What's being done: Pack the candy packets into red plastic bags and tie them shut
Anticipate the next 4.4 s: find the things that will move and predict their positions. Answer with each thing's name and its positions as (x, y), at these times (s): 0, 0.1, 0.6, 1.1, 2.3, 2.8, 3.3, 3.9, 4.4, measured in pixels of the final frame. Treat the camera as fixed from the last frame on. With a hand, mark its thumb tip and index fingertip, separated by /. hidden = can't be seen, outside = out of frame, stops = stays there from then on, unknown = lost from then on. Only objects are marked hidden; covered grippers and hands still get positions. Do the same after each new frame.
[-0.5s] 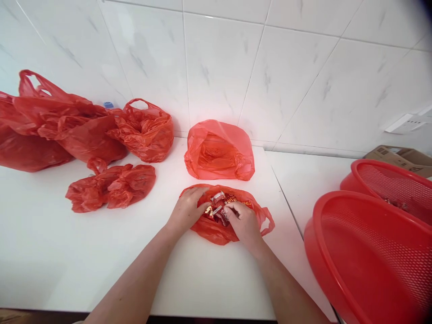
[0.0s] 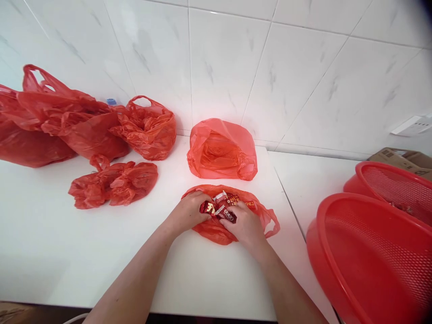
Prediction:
red plastic bag: (223, 217) (223, 217) (223, 217) (223, 217) (226, 215) (227, 213) (232, 203) (231, 209) (232, 206)
dark brown candy packet: (227, 214) (227, 215) (232, 210) (233, 207) (226, 218) (226, 218) hidden hidden hidden
right hand: (223, 220)/(226, 213) (224, 219)/(228, 216) (226, 213)/(234, 214) (228, 211)/(234, 209) (266, 216)/(282, 208) (283, 185)/(279, 190) (313, 173)/(308, 168) (317, 161)/(292, 175) (253, 219)/(265, 178)

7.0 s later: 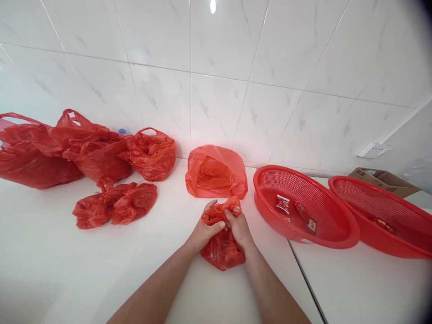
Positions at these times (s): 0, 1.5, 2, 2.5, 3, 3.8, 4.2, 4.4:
left hand: (224, 221)/(218, 202) (213, 216)/(207, 214) (221, 218)/(216, 220) (221, 218)/(219, 210) (215, 212)/(214, 219) (222, 221)/(223, 211) (226, 226)/(221, 228) (225, 225)/(220, 226)
right hand: (224, 208)/(225, 217) (216, 225)/(216, 210) (224, 217)/(222, 214) (225, 218)/(227, 223) (223, 220)/(222, 213) (227, 217)/(225, 207) (229, 216)/(231, 218) (228, 217)/(229, 221)

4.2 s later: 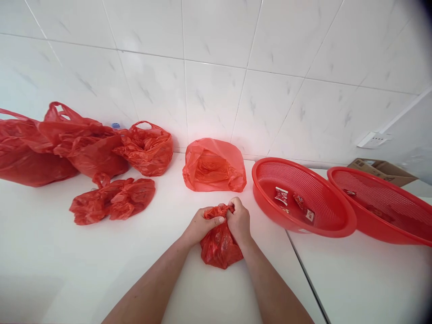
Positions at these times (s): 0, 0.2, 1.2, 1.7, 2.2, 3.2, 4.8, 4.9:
red plastic bag: (220, 240) (221, 241) (221, 237) (221, 230) (212, 214) (206, 214) hidden hidden
left hand: (225, 219)/(219, 221) (223, 218)/(219, 219) (215, 215)/(221, 205) (205, 206)/(213, 195) (175, 196)/(184, 202) (202, 205)/(201, 207) unknown
right hand: (228, 209)/(230, 211) (226, 210)/(227, 214) (223, 209)/(219, 212) (236, 201)/(238, 203) (240, 200)/(243, 201) (225, 205)/(222, 205) (221, 211)/(220, 214) (221, 211)/(221, 215)

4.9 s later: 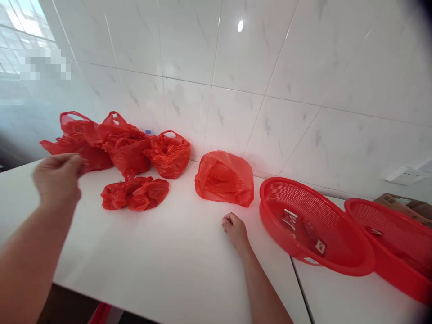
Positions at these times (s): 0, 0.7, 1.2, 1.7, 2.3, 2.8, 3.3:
translucent red plastic bag: (225, 178) (225, 178) (225, 178) (225, 178) (219, 184) stops
red plastic bag: hidden (221, 178) (226, 184) (226, 212) (227, 213) (224, 216) (222, 216)
left hand: (88, 159)/(86, 158) (226, 196)/(229, 185) (215, 196)/(221, 197) (218, 227)/(219, 227) (199, 198)/(193, 186) (193, 194)/(184, 183) (192, 194)/(185, 184)
right hand: (225, 220)/(225, 225) (226, 215)/(227, 222) (231, 210)/(239, 200) (236, 215)/(237, 211) (247, 212)/(246, 209) (245, 213)/(244, 211) (239, 216)/(239, 213)

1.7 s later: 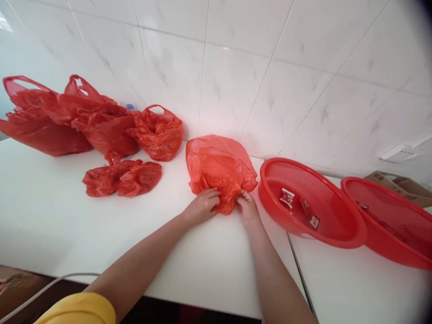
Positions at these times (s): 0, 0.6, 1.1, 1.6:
left hand: (217, 210)/(218, 210) (196, 182)/(189, 169) (189, 178)/(177, 166) (188, 178)/(179, 168)
right hand: (235, 198)/(236, 193) (247, 194)/(246, 191) (244, 195)/(243, 193) (239, 199)/(238, 196)

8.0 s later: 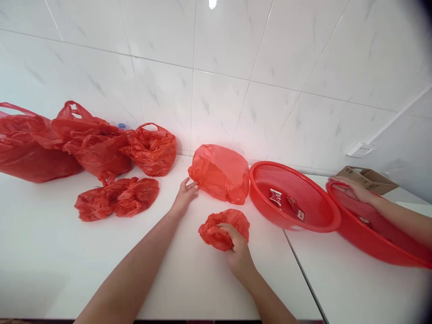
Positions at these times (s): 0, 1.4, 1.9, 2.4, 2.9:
red plastic bag: (224, 229) (230, 231) (234, 229) (228, 234) (217, 241)
left hand: (196, 187)/(193, 180) (204, 222)/(208, 223) (211, 222)/(208, 222) (177, 218)/(181, 197) (209, 230)/(217, 211)
right hand: (223, 243)/(214, 233) (263, 246)/(263, 242) (238, 248)/(229, 240) (240, 237)/(244, 224) (234, 267)/(229, 232)

